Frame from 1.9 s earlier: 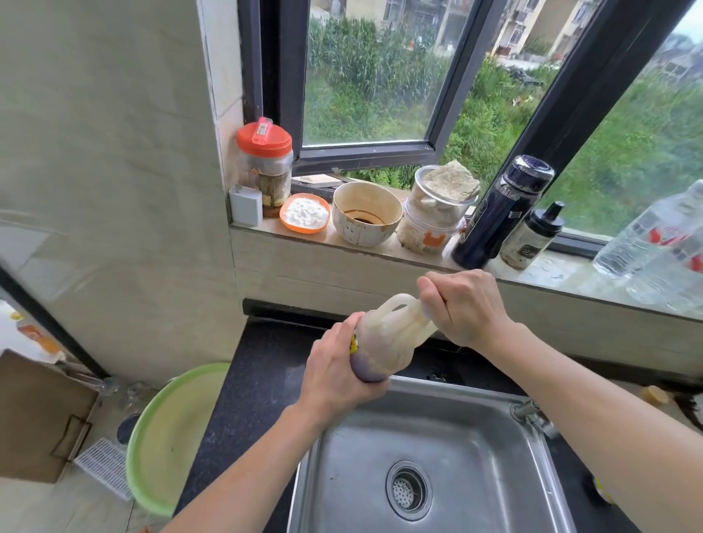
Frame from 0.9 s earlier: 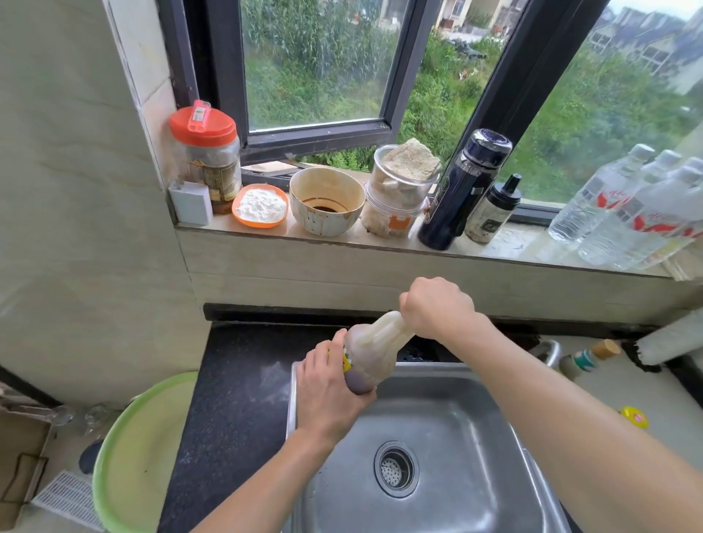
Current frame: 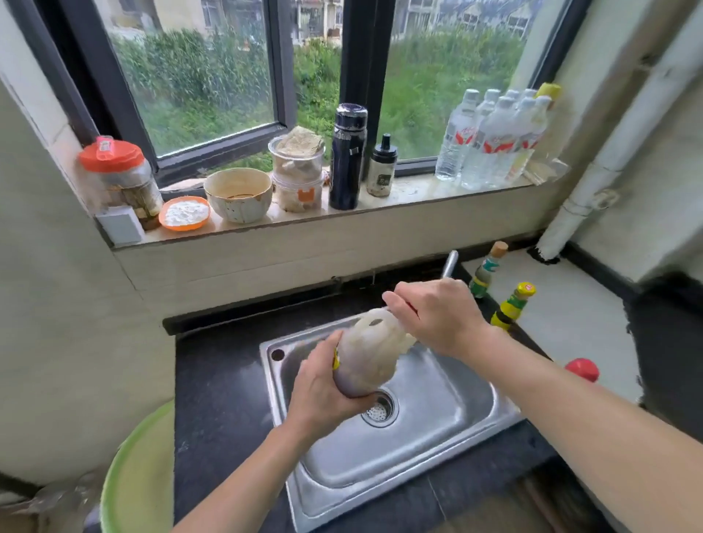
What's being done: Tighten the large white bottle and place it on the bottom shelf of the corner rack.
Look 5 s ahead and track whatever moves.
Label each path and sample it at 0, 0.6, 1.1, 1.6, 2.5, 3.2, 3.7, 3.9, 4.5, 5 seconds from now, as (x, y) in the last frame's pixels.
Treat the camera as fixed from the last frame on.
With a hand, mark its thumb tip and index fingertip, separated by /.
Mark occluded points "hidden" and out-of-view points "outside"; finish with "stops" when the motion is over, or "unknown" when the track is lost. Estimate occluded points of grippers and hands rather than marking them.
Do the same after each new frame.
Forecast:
large white jug with red cap: (368, 352) (559, 435) outside outside hidden hidden hidden hidden outside outside
left hand: (377, 396)/(352, 332) (544, 480)/(521, 397) outside outside outside outside outside outside outside outside
right hand: (388, 292)/(415, 316) (635, 388)/(626, 382) outside outside unknown

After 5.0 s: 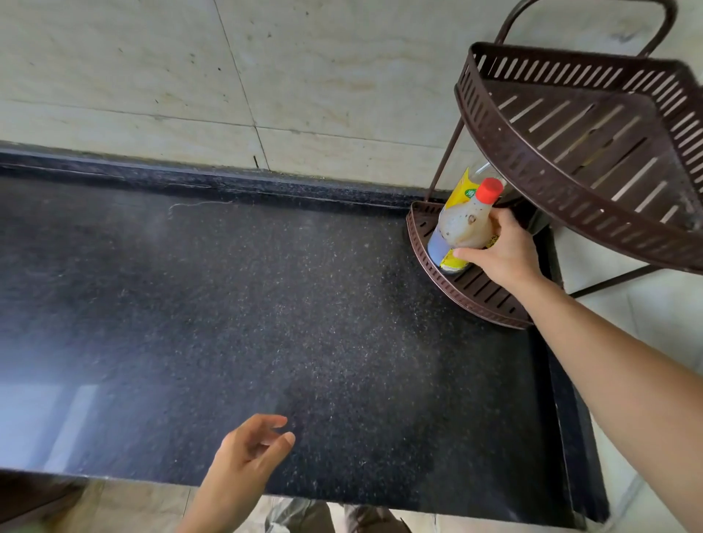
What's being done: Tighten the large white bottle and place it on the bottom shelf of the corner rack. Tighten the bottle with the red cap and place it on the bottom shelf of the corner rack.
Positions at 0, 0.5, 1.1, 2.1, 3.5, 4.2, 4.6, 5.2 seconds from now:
left hand: (289, 436)/(289, 430) (284, 442)/(284, 433) (277, 438)/(278, 430) (272, 425)/(275, 417) outside outside outside outside
right hand: (453, 253)/(483, 218) (452, 253)/(487, 210) (434, 228)/(488, 224) (463, 303)/(458, 296) outside outside outside outside

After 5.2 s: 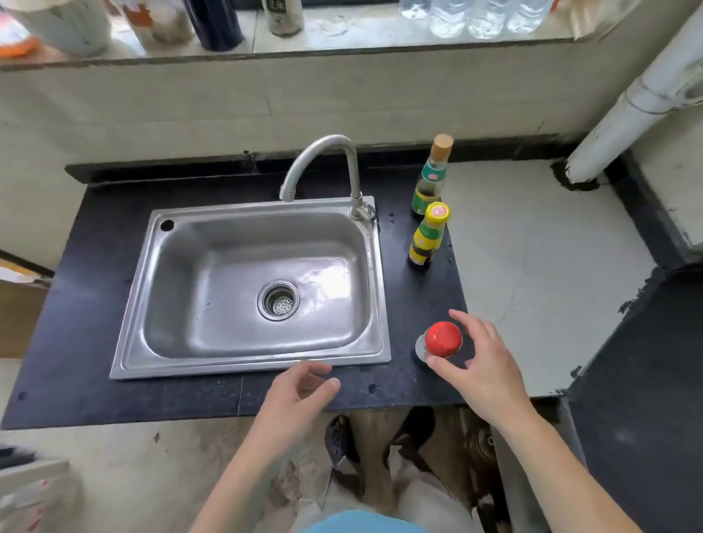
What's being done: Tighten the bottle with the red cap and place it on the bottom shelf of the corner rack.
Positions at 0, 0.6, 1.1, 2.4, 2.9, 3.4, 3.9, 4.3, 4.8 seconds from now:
small bottle with red cap and white label: (437, 343) (457, 261) (435, 215) (417, 230) (415, 226) (409, 220) (404, 229) (414, 227) (425, 259)
left hand: (337, 384)/(335, 373) (424, 298)/(398, 265) (431, 259)/(421, 237) (416, 274)/(410, 250) (414, 266)/(402, 246) (411, 242)/(391, 227) (405, 271)/(405, 249) (412, 250)/(395, 234) (416, 272)/(404, 255)
right hand: (428, 357)/(446, 314) (462, 248)/(475, 222) (433, 170)/(427, 143) (398, 180)/(417, 195) (390, 159)/(396, 154) (415, 153)/(428, 166) (402, 176)/(410, 189) (423, 162)/(432, 179) (449, 203)/(455, 215)

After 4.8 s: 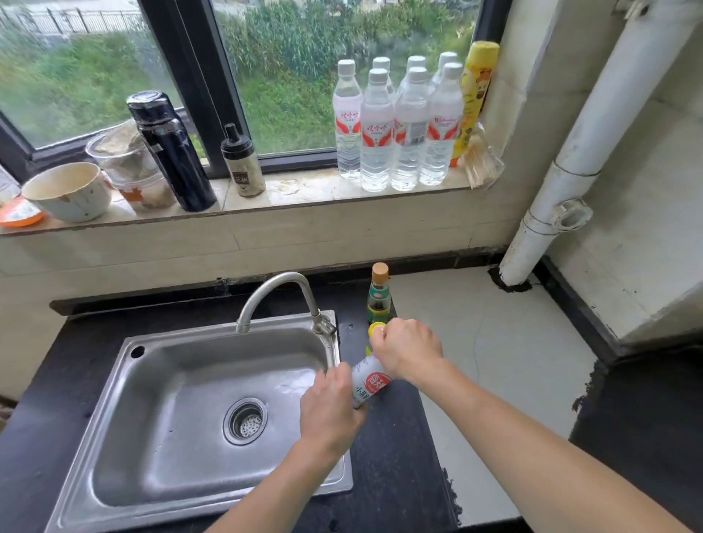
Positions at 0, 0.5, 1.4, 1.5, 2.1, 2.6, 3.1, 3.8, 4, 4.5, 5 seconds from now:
small bottle with red cap and white label: (370, 377) (354, 380) hidden hidden hidden hidden hidden hidden hidden hidden hidden
left hand: (358, 394)/(347, 377) (378, 434)/(383, 400) outside outside unknown
right hand: (379, 329)/(389, 336) (370, 373)/(403, 337) unknown

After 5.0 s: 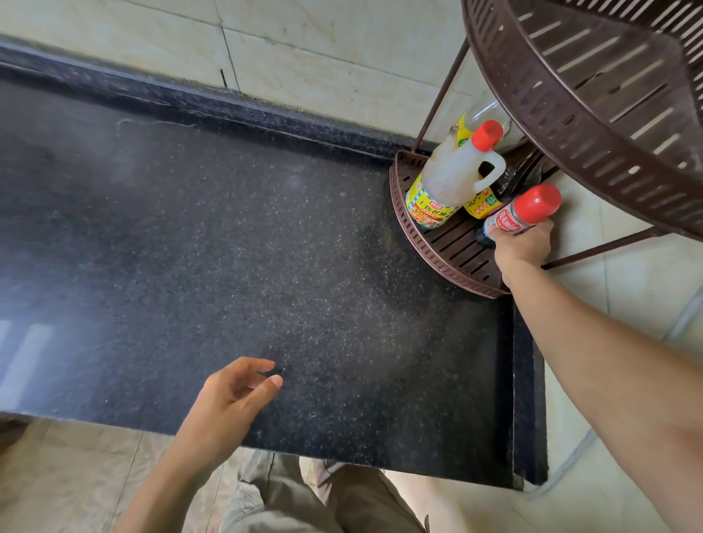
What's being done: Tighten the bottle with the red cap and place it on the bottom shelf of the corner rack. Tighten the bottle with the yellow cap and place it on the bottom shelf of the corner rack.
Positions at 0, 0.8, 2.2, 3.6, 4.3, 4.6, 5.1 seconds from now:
left hand: (278, 378)/(281, 369) (181, 421)/(198, 412) unknown
right hand: (489, 228)/(531, 219) (411, 372)/(406, 356) outside outside unknown

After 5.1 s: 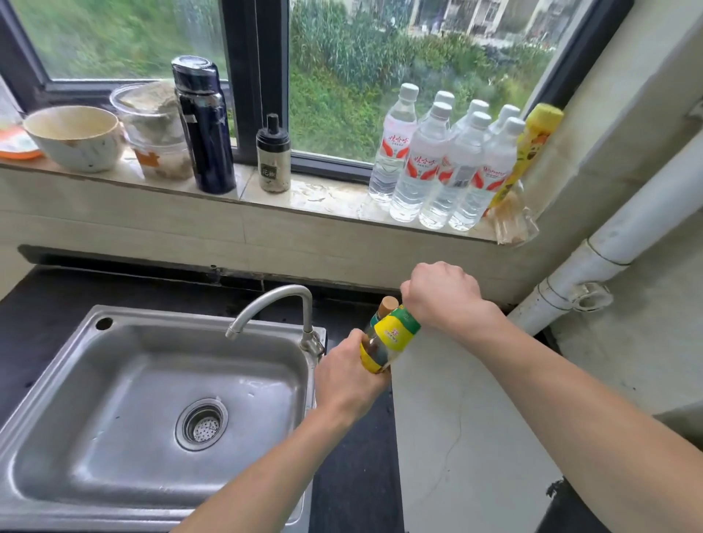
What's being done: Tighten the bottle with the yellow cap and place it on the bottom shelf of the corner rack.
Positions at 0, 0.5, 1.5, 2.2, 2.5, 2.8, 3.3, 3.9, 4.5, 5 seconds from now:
sauce bottle with yellow cap: (389, 335) (372, 342) (359, 358) (342, 365) (362, 393) (407, 445) outside hidden hidden hidden
left hand: (387, 359)/(366, 351) (368, 369)/(351, 357) (355, 400)/(345, 383) (334, 404)/(326, 386) (346, 417)/(335, 402) (387, 466)/(375, 441) outside unknown
right hand: (409, 278)/(418, 290) (396, 282)/(403, 296) (367, 303)/(385, 321) (359, 308)/(374, 326) (402, 338)/(411, 345) (471, 416)/(473, 419) outside unknown

